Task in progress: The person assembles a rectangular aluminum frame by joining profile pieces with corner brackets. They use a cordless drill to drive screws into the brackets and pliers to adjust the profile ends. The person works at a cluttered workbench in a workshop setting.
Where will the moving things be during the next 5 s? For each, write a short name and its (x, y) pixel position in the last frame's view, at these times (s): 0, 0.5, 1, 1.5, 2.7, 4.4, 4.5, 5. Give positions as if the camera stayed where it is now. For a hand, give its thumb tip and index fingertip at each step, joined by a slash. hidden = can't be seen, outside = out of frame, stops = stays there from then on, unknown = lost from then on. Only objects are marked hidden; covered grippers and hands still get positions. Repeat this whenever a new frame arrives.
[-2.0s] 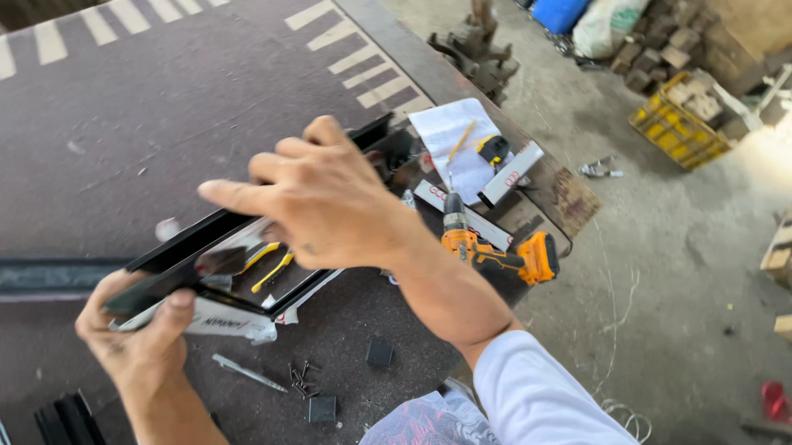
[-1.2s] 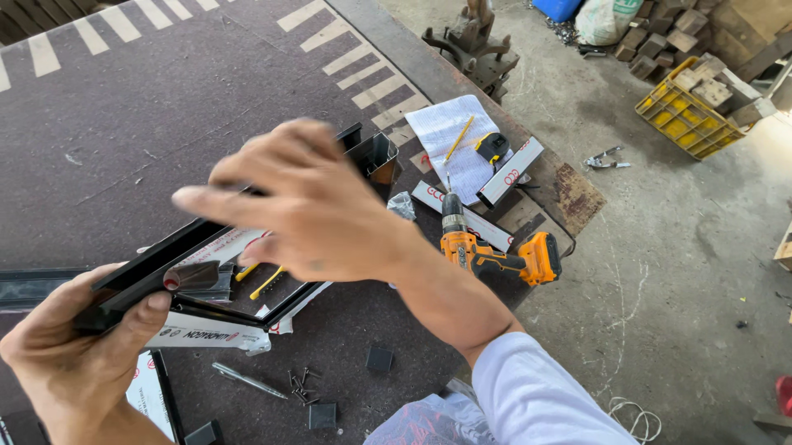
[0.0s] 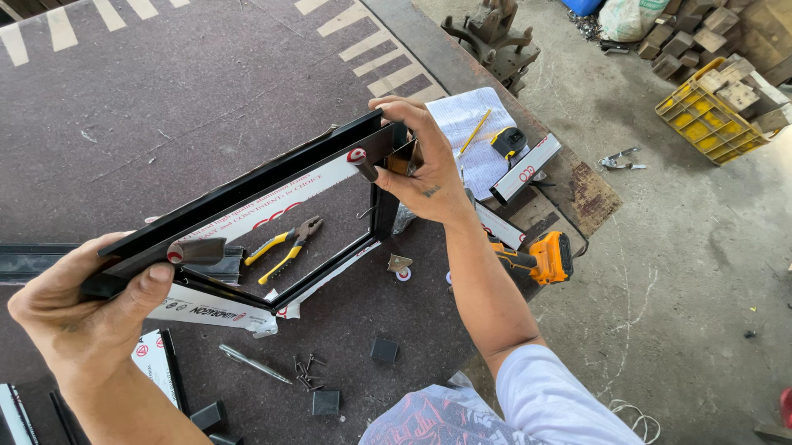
black aluminum frame: (245, 208) (212, 239) (204, 245) (241, 233) (145, 274) hidden (227, 244) (196, 266)
left hand: (168, 259)/(137, 231) (140, 297)/(83, 232) (106, 303)/(59, 205) (129, 291)/(80, 230) outside unknown
right hand: (368, 176)/(386, 111) (290, 292)/(206, 139) (256, 277)/(171, 186) (294, 238)/(249, 138) (253, 328)/(272, 299) (205, 437)/(174, 435) outside/(139, 434) (227, 411)/(215, 391)

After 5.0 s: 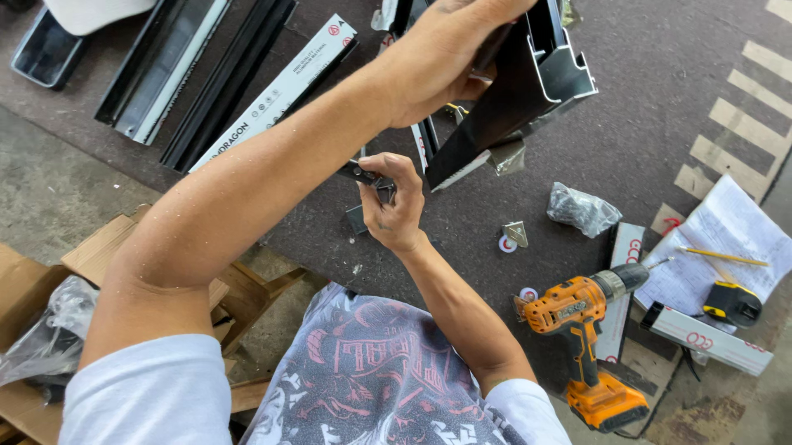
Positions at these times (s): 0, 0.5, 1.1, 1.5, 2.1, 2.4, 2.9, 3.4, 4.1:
black aluminum frame: (514, 80) (499, 85) outside outside outside outside (533, 65) (532, 81) (496, 92)
black corner bracket: hidden hidden (430, 227) (620, 69) (581, 76) (550, 79) (571, 83) (548, 69) (520, 73)
left hand: outside/(532, 21) outside/(527, 11) outside outside outside outside (349, 72)/(349, 44) (307, 123)/(299, 89) (411, 86)/(396, 51)
right hand: (360, 177)/(377, 159) (308, 186)/(309, 155) (410, 236)/(442, 200) (587, 65)/(659, 33) (520, 88)/(590, 50) (484, 146)/(627, 56) (512, 145)/(558, 123) (501, 134)/(560, 101) (474, 142)/(531, 110)

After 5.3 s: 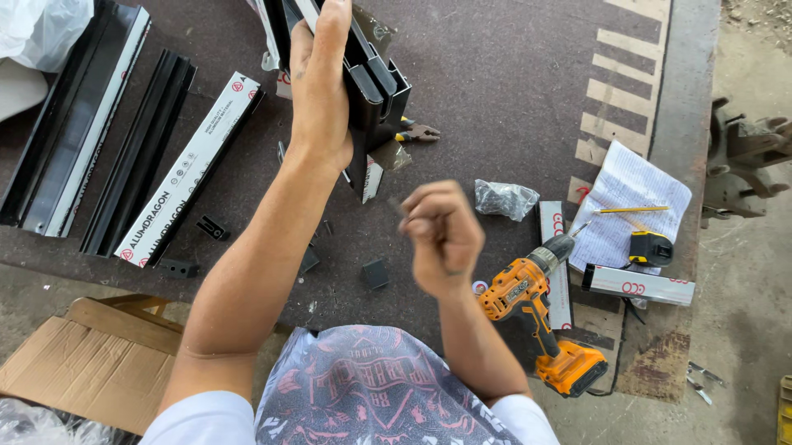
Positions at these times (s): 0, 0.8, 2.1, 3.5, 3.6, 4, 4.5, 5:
black aluminum frame: (353, 68) (340, 51) (299, 31) (293, 34) (300, 33) (316, 34) (322, 35) (349, 44)
orange cordless drill: (526, 300) (526, 300) (563, 330) (481, 331) (485, 332) (477, 353) (458, 357) (445, 364)
black corner bracket: (374, 80) (371, 85) (361, 110) (364, 104) (373, 114) (390, 142) (395, 162) (411, 183)
left hand: (330, 14)/(345, 14) (333, 11)/(344, 11) (315, 17)/(325, 19) (322, 21)/(317, 17) (334, 24)/(324, 21) (350, 48)/(351, 42) (364, 66)/(361, 53) (390, 91)/(383, 66)
right hand: (405, 217)/(408, 216) (417, 195)/(427, 194) (542, 341)/(548, 301) (444, 328)/(488, 316) (445, 327)/(488, 313) (448, 340)/(489, 313) (446, 362)/(461, 320) (437, 363)/(464, 326)

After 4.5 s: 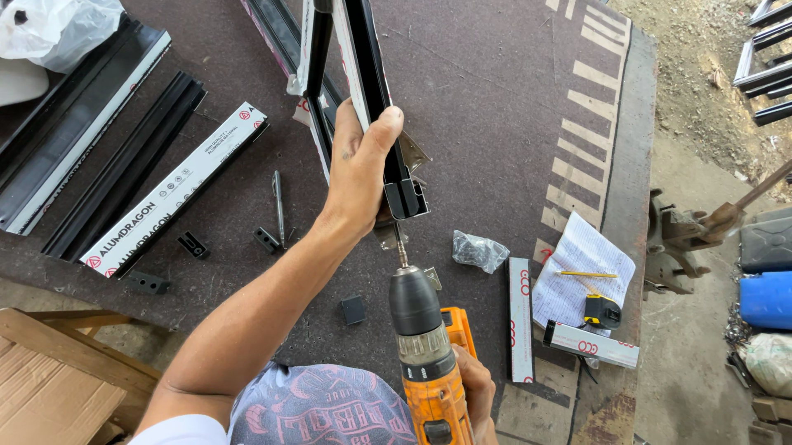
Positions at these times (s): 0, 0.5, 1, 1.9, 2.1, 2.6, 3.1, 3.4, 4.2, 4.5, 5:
black aluminum frame: (359, 87) (380, 97) (388, 95) (393, 99) (392, 95) (392, 95) (396, 93) (399, 93) (402, 86) (387, 77) (388, 66)
black corner bracket: (402, 199) (413, 219) (419, 224) (424, 218) (420, 214) (421, 214) (426, 212) (423, 211) (423, 209) (404, 208) (400, 205)
left hand: (392, 116)/(385, 106) (411, 140)/(401, 119) (419, 144)/(408, 122) (423, 140)/(411, 121) (422, 136)/(411, 122) (423, 138)/(414, 122) (429, 138)/(420, 125) (426, 135)/(420, 126) (427, 135)/(417, 119) (409, 134)/(403, 122) (407, 128)/(401, 114)
right hand: (423, 393)/(441, 353) (414, 395)/(446, 357) (413, 396)/(449, 356) (418, 384)/(453, 350) (423, 380)/(453, 347) (427, 374)/(457, 347) (425, 378)/(458, 346) (422, 379)/(457, 344) (429, 375)/(454, 339) (436, 375)/(447, 344) (441, 371)/(448, 343)

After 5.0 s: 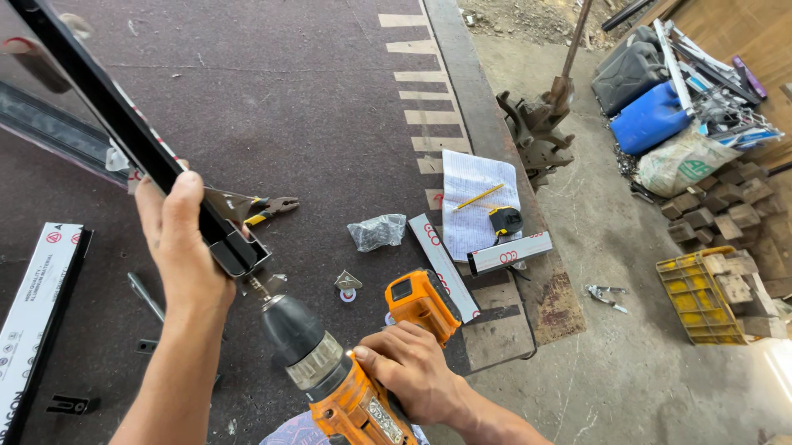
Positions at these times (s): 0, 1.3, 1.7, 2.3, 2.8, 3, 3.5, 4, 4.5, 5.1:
black aluminum frame: (124, 130) (158, 220) (127, 232) (240, 207) (250, 203) (250, 198) (280, 190) (273, 199) (207, 206) (127, 167)
orange cordless drill: (353, 398) (404, 326) (417, 313) stops
black corner bracket: (235, 253) (151, 281) (33, 330) hidden hidden hidden hidden hidden hidden hidden
black corner bracket: hidden (199, 388) (199, 388) (199, 388) (199, 388) (199, 388) (199, 388) (199, 386) (157, 376) (180, 223)
black corner bracket: outside outside outside outside outside outside outside (106, 420) stops
left hand: (188, 181)/(181, 167) (107, 205)/(141, 194) (83, 187)/(162, 193) outside outside/(21, 421) outside outside/(54, 440) (213, 399)/(178, 374) (146, 384)/(131, 353) (203, 245)/(154, 193)
right hand: (366, 376)/(356, 350) (413, 361)/(414, 303) (428, 334)/(430, 301) (317, 246)/(328, 217) (252, 260)/(269, 241) (248, 261)/(265, 241) (261, 249)/(281, 229) (252, 259)/(268, 237) (233, 271)/(245, 250) (227, 265)/(245, 230)

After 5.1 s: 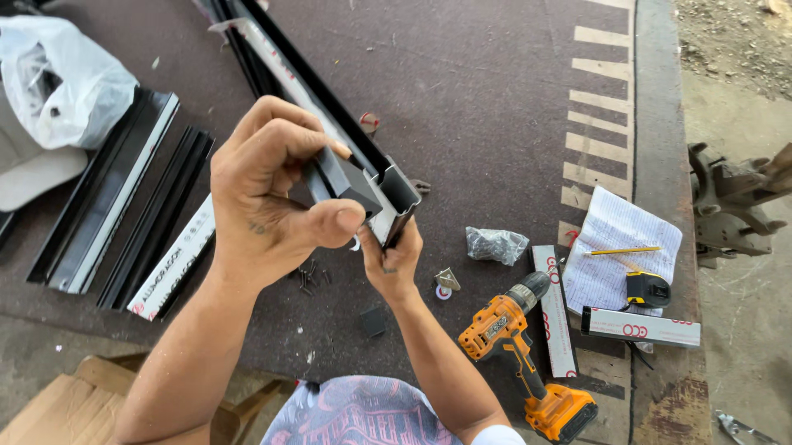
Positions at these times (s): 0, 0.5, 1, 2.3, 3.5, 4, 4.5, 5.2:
black aluminum frame: (316, 117) (293, 104) (273, 108) (303, 92) (325, 132) (352, 165) (339, 144) (331, 135)
black corner bracket: (340, 183) (327, 196) (350, 212) (377, 205) (356, 186) (375, 174) (367, 176) (364, 174)
left hand: (356, 220)/(332, 156) (321, 182)/(324, 152) (352, 213)/(341, 174) (392, 260)/(387, 167) (309, 118)/(343, 122) (328, 130)/(345, 124) (326, 122)/(351, 118) (321, 119)/(345, 116)
right hand: (360, 224)/(385, 198) (356, 229)/(379, 208) (355, 238)/(373, 209) (360, 224)/(383, 206) (354, 224)/(383, 195) (333, 278)/(333, 269) (395, 268)/(405, 259) (372, 248)/(403, 210)

